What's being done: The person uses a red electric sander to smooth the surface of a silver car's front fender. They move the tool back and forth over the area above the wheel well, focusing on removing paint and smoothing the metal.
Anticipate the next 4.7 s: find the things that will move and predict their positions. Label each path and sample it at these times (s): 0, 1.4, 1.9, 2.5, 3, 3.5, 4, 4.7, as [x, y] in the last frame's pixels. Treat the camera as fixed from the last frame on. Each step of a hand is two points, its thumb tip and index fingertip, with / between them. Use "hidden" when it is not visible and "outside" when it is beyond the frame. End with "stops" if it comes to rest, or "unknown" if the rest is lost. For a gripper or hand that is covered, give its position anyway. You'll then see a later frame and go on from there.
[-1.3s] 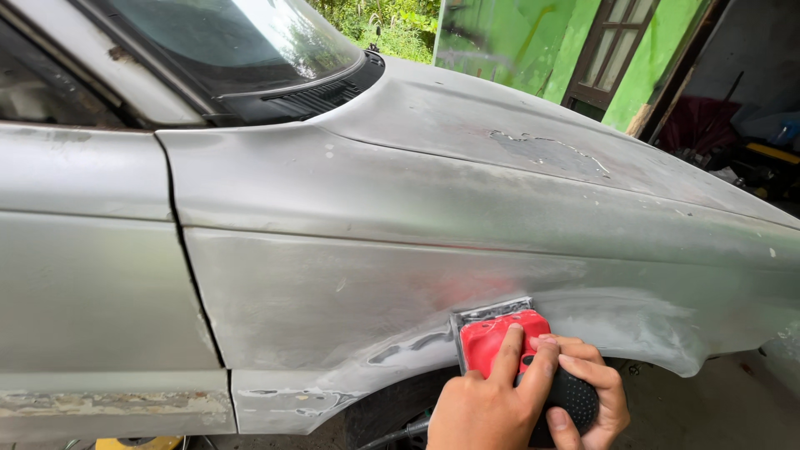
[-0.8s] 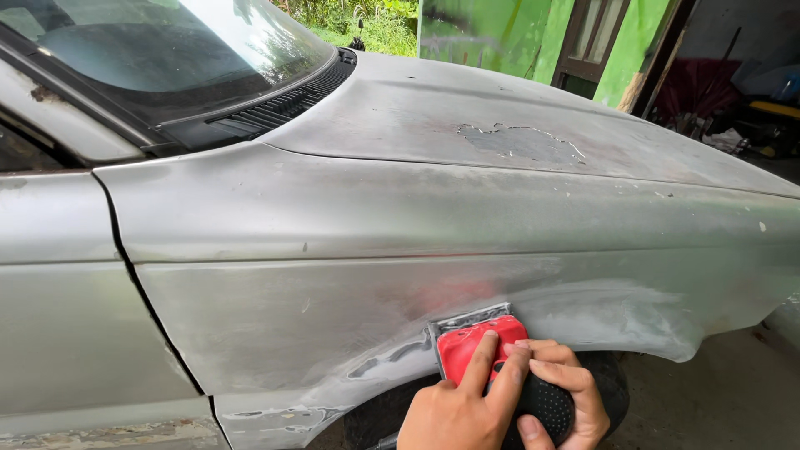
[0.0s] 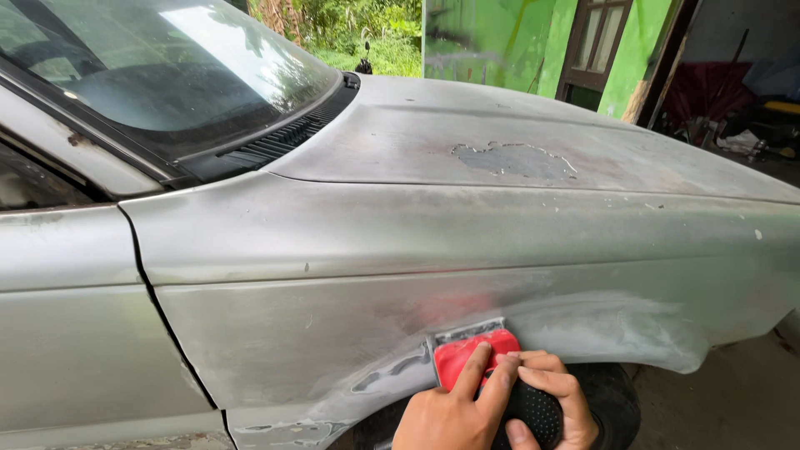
red electric sander: [488, 370] [489, 361] [490, 363] [487, 361] [484, 364] [483, 366] [483, 370] [449, 386]
left hand: [490, 404]/[507, 353] [530, 407]/[520, 349] [533, 412]/[520, 350] [529, 409]/[519, 350] [531, 414]/[516, 352] [526, 415]/[511, 352] [526, 419]/[512, 356] [472, 449]/[453, 379]
right hand: [518, 422]/[521, 372] [527, 423]/[531, 373] [527, 423]/[531, 373] [525, 427]/[529, 373] [524, 425]/[527, 373] [518, 424]/[522, 373] [517, 430]/[523, 377] outside/[458, 403]

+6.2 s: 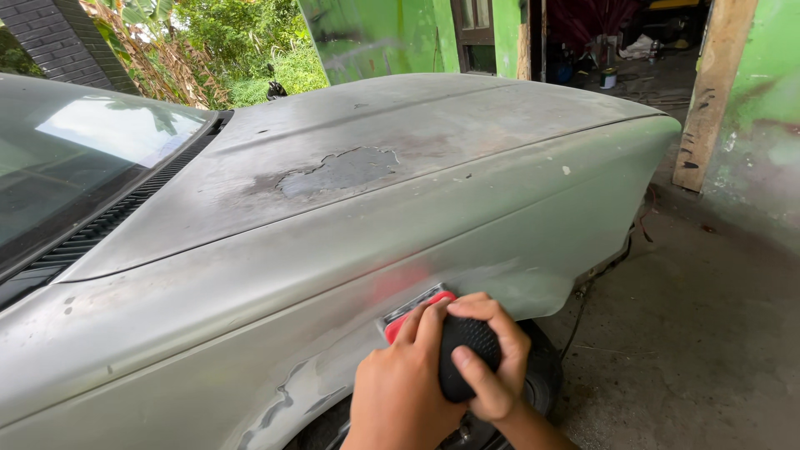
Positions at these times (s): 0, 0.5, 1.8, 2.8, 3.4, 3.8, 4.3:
red electric sander: [438, 335] [521, 311] [502, 313] [516, 319] [508, 325] [486, 326] [481, 348]
left hand: [457, 378]/[445, 307] [543, 332]/[541, 276] [534, 321]/[528, 282] [523, 361]/[528, 301] [515, 378]/[518, 301] [489, 367]/[500, 304] [486, 404]/[492, 319]
right hand: [461, 354]/[452, 315] [582, 321]/[560, 276] [563, 327]/[543, 282] [567, 334]/[541, 299] [556, 334]/[536, 299] [541, 344]/[519, 302] [530, 380]/[509, 333]

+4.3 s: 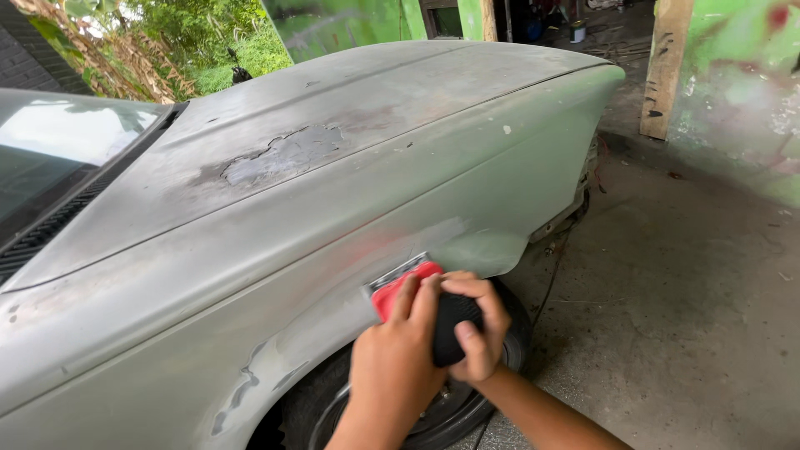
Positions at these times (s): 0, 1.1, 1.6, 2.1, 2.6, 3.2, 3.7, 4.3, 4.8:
red electric sander: [422, 304] [432, 326] [521, 284] [401, 349] outside outside outside outside [291, 430]
left hand: [435, 356]/[434, 276] [449, 374]/[445, 314] [539, 295]/[558, 263] [406, 374]/[428, 344] outside outside outside outside outside/[299, 438]
right hand: [461, 327]/[445, 286] [478, 361]/[456, 315] [597, 298]/[568, 267] [468, 393]/[441, 346] outside outside outside outside outside/[312, 440]

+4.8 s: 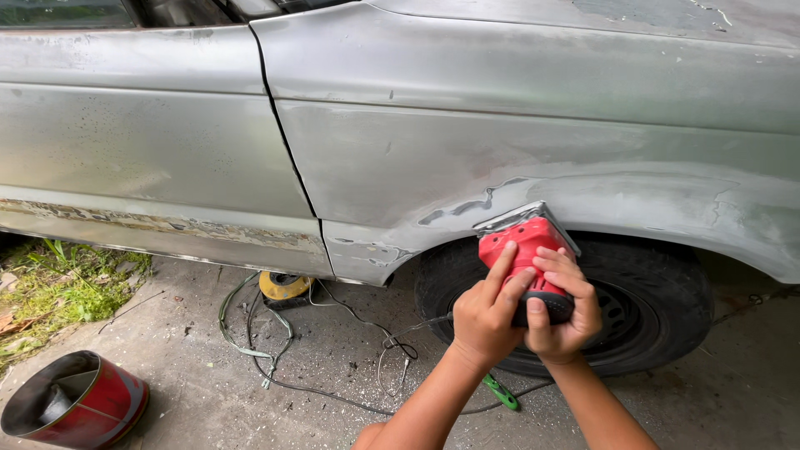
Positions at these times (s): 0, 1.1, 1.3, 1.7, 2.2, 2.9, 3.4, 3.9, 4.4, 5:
red electric sander: [528, 256] [410, 265] [424, 261] [438, 256] [459, 254] [526, 259] [468, 259] [413, 263] [418, 261] [492, 258]
left hand: [528, 297]/[530, 267] [390, 301]/[388, 275] [404, 301]/[402, 274] [419, 297]/[418, 269] [444, 292]/[441, 263] [528, 293]/[537, 268] [458, 296]/[456, 277] [401, 297]/[386, 274] [412, 295]/[396, 270] [486, 294]/[479, 273]
right hand: [528, 299]/[542, 276] [375, 305]/[390, 284] [391, 300]/[404, 281] [408, 295]/[420, 277] [436, 290]/[449, 270] [536, 306]/[551, 281] [458, 304]/[475, 284] [392, 297]/[414, 290] [401, 296]/[426, 288] [491, 299]/[516, 287]

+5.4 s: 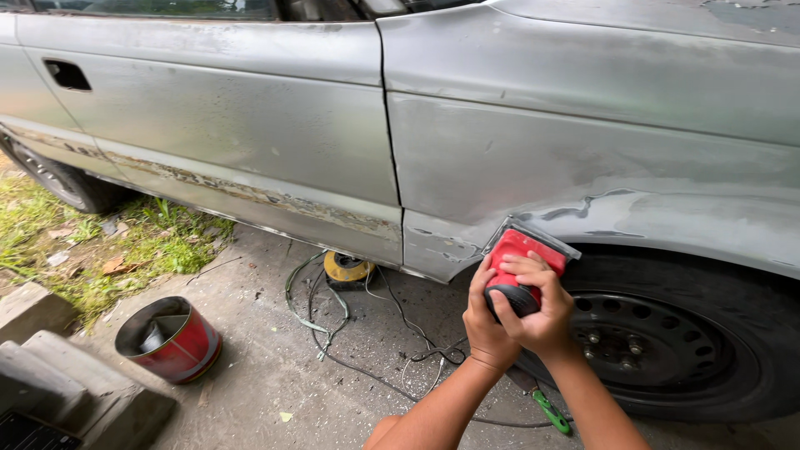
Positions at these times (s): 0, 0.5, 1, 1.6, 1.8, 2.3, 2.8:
red electric sander: [522, 265] [458, 261] [428, 246] stops
left hand: [506, 295]/[492, 272] [456, 293]/[428, 268] [426, 276]/[397, 247] [424, 272]/[389, 244] [432, 270]/[396, 243] [429, 273]/[397, 244] [423, 272]/[396, 246]
right hand: [494, 293]/[518, 283] [421, 275]/[436, 270] [398, 270]/[414, 234] [399, 262]/[409, 227] stops

